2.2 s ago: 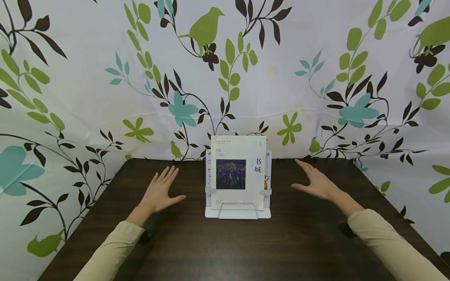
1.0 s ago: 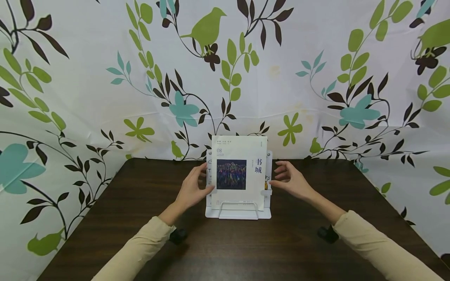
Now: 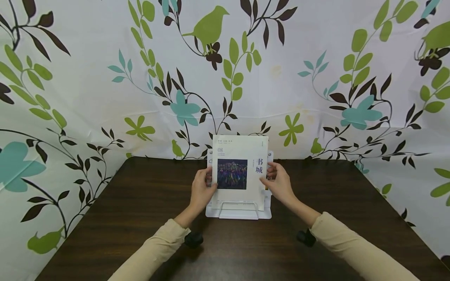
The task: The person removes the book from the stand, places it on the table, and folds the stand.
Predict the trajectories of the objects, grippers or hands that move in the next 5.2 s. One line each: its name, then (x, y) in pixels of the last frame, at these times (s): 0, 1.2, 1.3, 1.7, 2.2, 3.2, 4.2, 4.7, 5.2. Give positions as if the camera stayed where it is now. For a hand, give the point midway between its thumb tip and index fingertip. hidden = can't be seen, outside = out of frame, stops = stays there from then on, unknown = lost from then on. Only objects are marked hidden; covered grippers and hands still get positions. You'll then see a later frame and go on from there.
white book with dark cover picture: (240, 173) (239, 174) (239, 174) (239, 174) (240, 173) (241, 149) (268, 168) (285, 179) (302, 190)
left hand: (211, 178) (211, 178) (211, 178) (212, 177) (211, 175) (209, 152) (238, 174) (256, 186) (276, 196)
right hand: (264, 172) (264, 172) (264, 172) (263, 171) (264, 170) (267, 148) (295, 161) (310, 170) (323, 182)

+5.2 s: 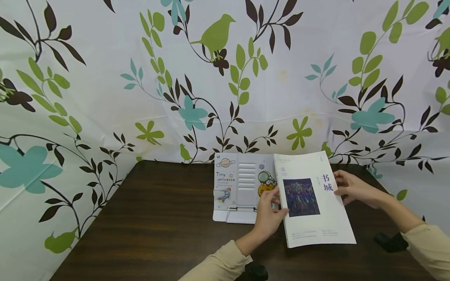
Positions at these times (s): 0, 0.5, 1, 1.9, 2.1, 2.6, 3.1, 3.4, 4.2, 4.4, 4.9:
white book with dark cover picture: (311, 194) (322, 203) (323, 207) (322, 215) (322, 218) (322, 219) (323, 220) (323, 220) (319, 222) stops
left hand: (284, 200) (296, 207) (296, 212) (297, 220) (298, 223) (298, 224) (298, 226) (296, 228) (243, 195) (222, 187) (208, 184)
right hand: (333, 186) (343, 194) (343, 200) (341, 210) (341, 212) (343, 215) (345, 217) (345, 216) (316, 184) (306, 185) (284, 185)

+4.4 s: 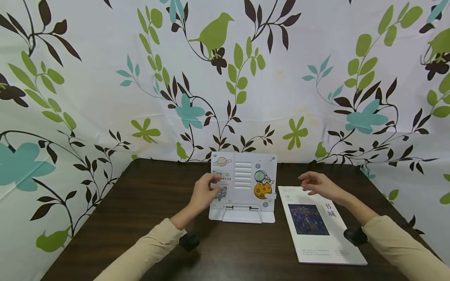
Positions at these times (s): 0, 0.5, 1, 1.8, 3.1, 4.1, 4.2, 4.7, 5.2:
left hand: (218, 186) (205, 183) (209, 184) (209, 185) (214, 203) (211, 195) (209, 187) (212, 171) (213, 175)
right hand: (302, 184) (280, 184) (276, 185) (276, 184) (271, 177) (276, 176) (276, 181) (264, 207) (256, 210)

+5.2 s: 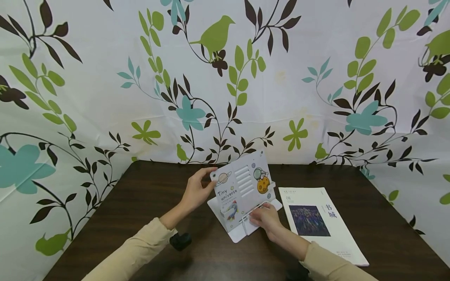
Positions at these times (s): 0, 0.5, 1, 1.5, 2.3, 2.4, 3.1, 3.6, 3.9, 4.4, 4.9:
white folding book stand with space cartoons: (246, 194) (246, 194) (246, 194) (245, 194) (247, 194) (248, 194) (253, 197) stops
left hand: (215, 176) (214, 177) (215, 182) (219, 189) (229, 196) (232, 197) (244, 204) (247, 207) (248, 207) (235, 205) (228, 211)
right hand: (257, 211) (254, 210) (255, 209) (258, 205) (260, 201) (261, 201) (264, 202) (264, 204) (265, 203) (266, 194) (255, 203)

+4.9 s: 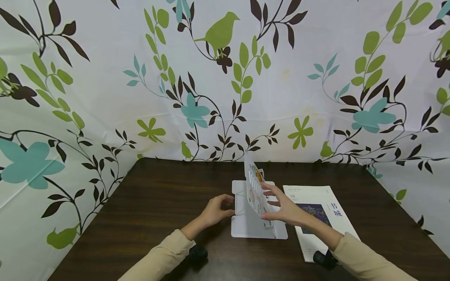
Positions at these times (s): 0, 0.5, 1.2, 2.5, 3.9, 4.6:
left hand: (232, 208) (237, 212) (237, 216) (237, 214) (238, 213) (236, 205)

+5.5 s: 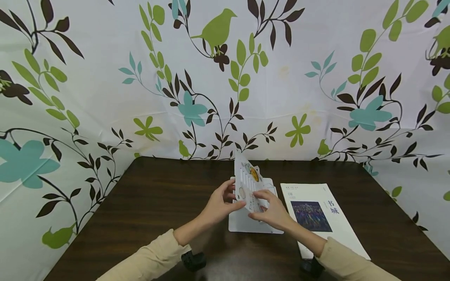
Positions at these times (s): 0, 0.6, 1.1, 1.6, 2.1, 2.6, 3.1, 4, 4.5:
white folding book stand with space cartoons: (252, 194) (248, 193) (245, 197) (243, 201) stops
left hand: (239, 192) (233, 195) (221, 205) (213, 217) (212, 222) stops
right hand: (248, 206) (247, 208) (250, 217) (248, 220) (248, 222) (263, 207) (273, 215) (269, 218) (260, 213)

